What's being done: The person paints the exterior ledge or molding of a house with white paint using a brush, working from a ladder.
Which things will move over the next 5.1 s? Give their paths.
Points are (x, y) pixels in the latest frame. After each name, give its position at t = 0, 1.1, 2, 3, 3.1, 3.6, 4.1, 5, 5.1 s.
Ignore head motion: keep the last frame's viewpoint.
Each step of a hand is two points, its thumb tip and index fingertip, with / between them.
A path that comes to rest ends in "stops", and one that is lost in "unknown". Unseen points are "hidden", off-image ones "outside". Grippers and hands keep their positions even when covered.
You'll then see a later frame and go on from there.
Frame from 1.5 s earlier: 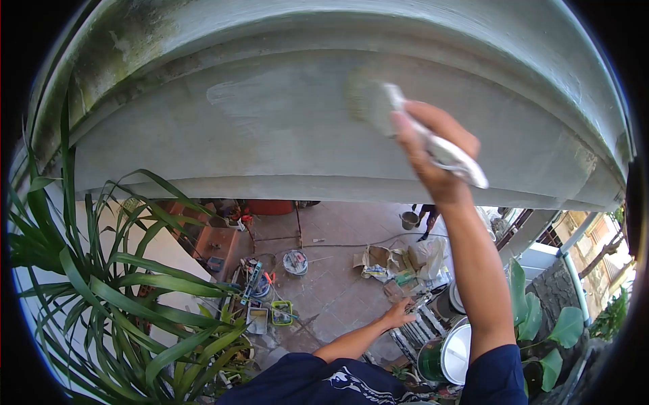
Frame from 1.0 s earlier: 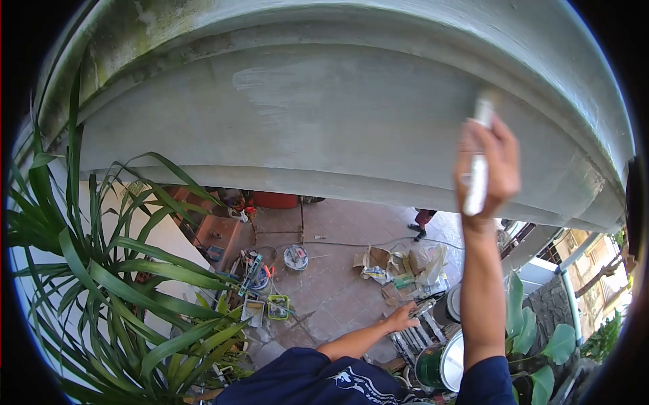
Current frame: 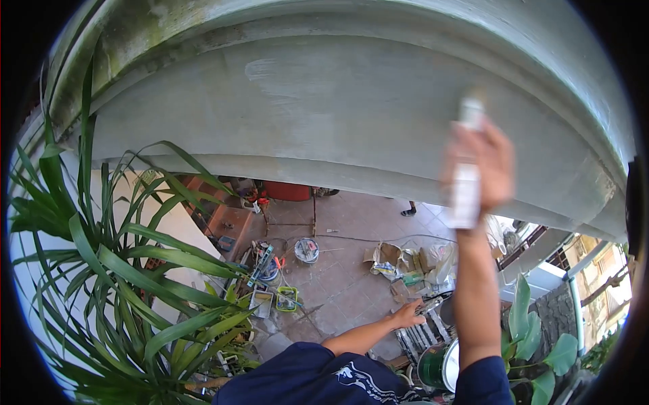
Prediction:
white paintbrush: (469, 152) (327, 207) (316, 218) (387, 251) (422, 278) (495, 398) (474, 403) (493, 381) (495, 378)
left hand: (423, 319)/(425, 303) (422, 321)/(424, 307) (423, 319)/(423, 308) (419, 319)/(418, 314) (416, 319)/(417, 313) (416, 318)/(422, 313) (415, 319)/(418, 318) (418, 319)/(420, 312) (418, 318)/(419, 310)
right hand: (455, 148)/(461, 127) (327, 218)/(324, 204) (320, 229)/(323, 223) (380, 262)/(389, 250) (412, 287)/(421, 278) (493, 396)/(496, 395) outside (486, 392)/(488, 386) (487, 389)/(489, 384)

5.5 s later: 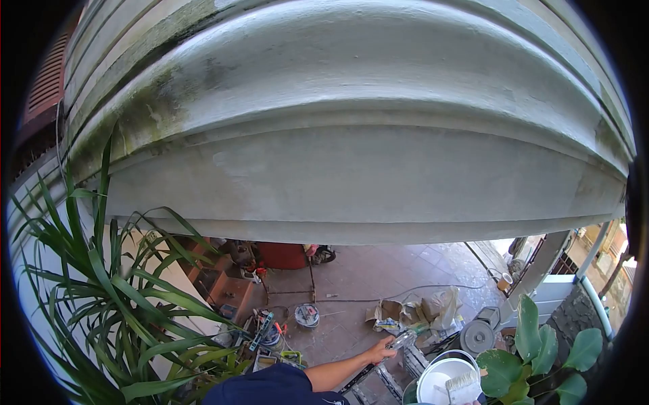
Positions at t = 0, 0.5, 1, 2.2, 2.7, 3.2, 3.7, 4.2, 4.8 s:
white paintbrush: (465, 391) (471, 394) (447, 380) (458, 388) (491, 375) (374, 98) outside outside outside
right hand: (465, 404)/(473, 400) (466, 392)/(475, 388) (443, 379)/(447, 378) (461, 384)/(461, 384) (494, 380)/(499, 381) (378, 113)/(392, 79) outside outside outside

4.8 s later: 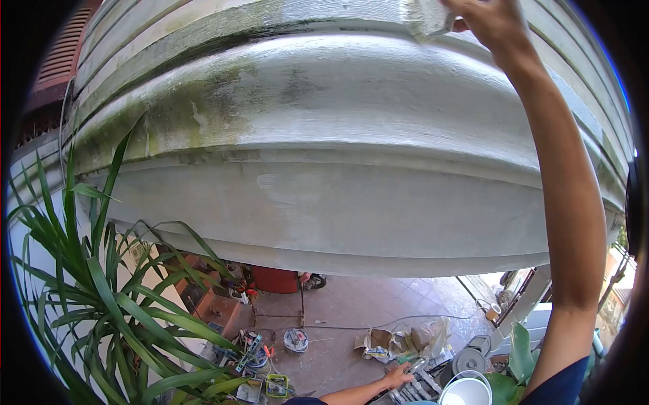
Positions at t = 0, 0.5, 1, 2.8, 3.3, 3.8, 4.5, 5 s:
white paintbrush: (434, 15) (387, 14) (373, 10) (407, 19) (319, 15) (299, 11) (270, 7) (527, 61)
right hand: outside outside outside (413, 20)/(419, 15) (339, 12)/(332, 17) unknown

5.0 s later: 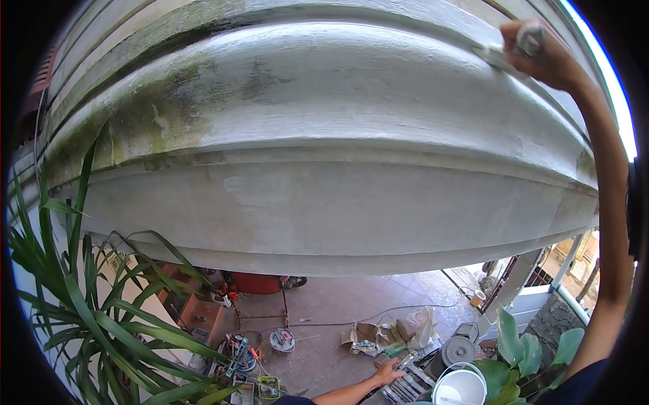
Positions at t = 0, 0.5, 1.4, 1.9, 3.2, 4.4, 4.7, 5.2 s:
white paintbrush: (512, 49) hidden hidden outside (184, 8) (379, 13) (531, 73) (346, 23)
right hand: (510, 57)/(505, 39) outside unknown

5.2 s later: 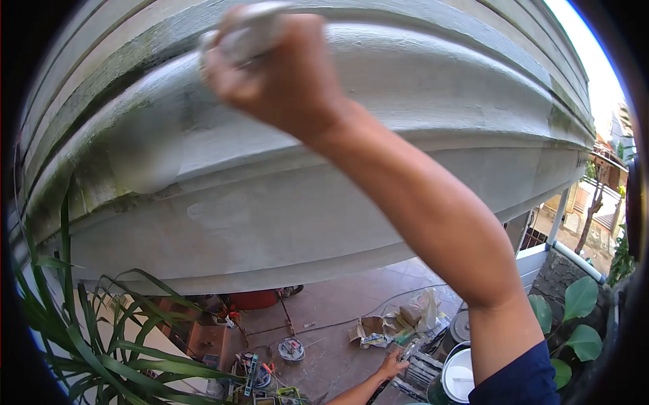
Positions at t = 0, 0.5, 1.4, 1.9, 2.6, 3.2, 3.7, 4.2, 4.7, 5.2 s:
white paintbrush: (241, 38) (554, 199) (464, 371) (465, 370) (481, 368) (489, 371) (440, 281) (176, 103) (217, 137) (306, 102)
right hand: (220, 55)/(228, 51) (554, 192)/(556, 192) (460, 370)/(463, 370) (461, 365)/(462, 368) (486, 362)/(485, 363) (496, 369)/(496, 369) (441, 302)/(460, 285) (159, 111)/(157, 101) (219, 138)/(215, 133) (302, 104)/(291, 93)

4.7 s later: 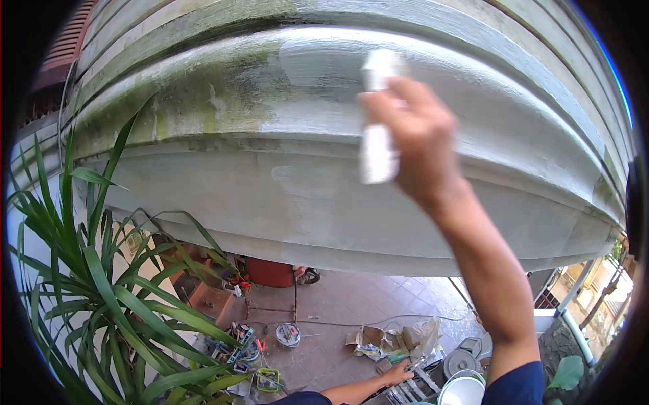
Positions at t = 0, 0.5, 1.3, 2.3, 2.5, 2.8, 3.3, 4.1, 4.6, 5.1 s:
white paintbrush: (380, 113) (453, 116) (265, 31) (488, 42) (507, 49) (260, 28) (493, 41) (287, 5) (516, 24) outside
right hand: (381, 115)/(381, 109) (447, 116)/(445, 105) (257, 44)/(260, 39) (489, 53)/(478, 34) (497, 56)/(488, 38) (252, 13)/(245, 12) (493, 50)/(490, 40) outside (504, 15)/(506, 16) outside

